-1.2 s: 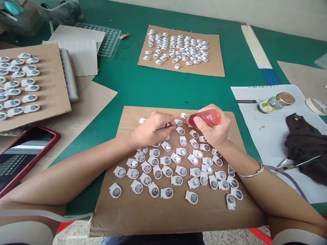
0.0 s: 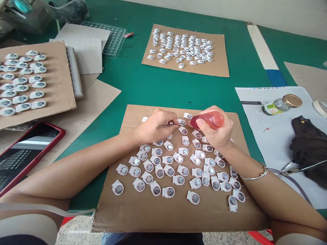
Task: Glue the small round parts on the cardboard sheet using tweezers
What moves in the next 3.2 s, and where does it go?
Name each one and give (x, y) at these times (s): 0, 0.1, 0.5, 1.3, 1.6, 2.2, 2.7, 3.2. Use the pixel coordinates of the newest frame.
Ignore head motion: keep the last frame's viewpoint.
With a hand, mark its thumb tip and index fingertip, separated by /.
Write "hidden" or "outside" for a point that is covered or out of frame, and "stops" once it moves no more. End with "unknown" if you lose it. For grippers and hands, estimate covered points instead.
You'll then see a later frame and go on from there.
red glue squeeze bottle: (207, 121) (207, 121) (206, 121) (205, 121) (205, 121) (211, 90) (223, 91) (227, 89)
thin metal tweezers: (166, 126) (166, 125) (166, 124) (165, 122) (165, 122) (149, 122) (165, 117) (164, 104)
left hand: (177, 126)/(178, 128) (177, 126)/(178, 128) (177, 124)/(179, 127) (176, 123)/(178, 126) (177, 124)/(178, 126) (162, 122)/(162, 123) (172, 118)/(174, 121) (175, 107)/(174, 108)
right hand: (197, 121)/(202, 117) (196, 121)/(202, 117) (196, 121)/(200, 118) (193, 122)/(198, 117) (194, 122)/(200, 117) (228, 68)/(204, 87) (228, 76)/(216, 88) (233, 75)/(222, 83)

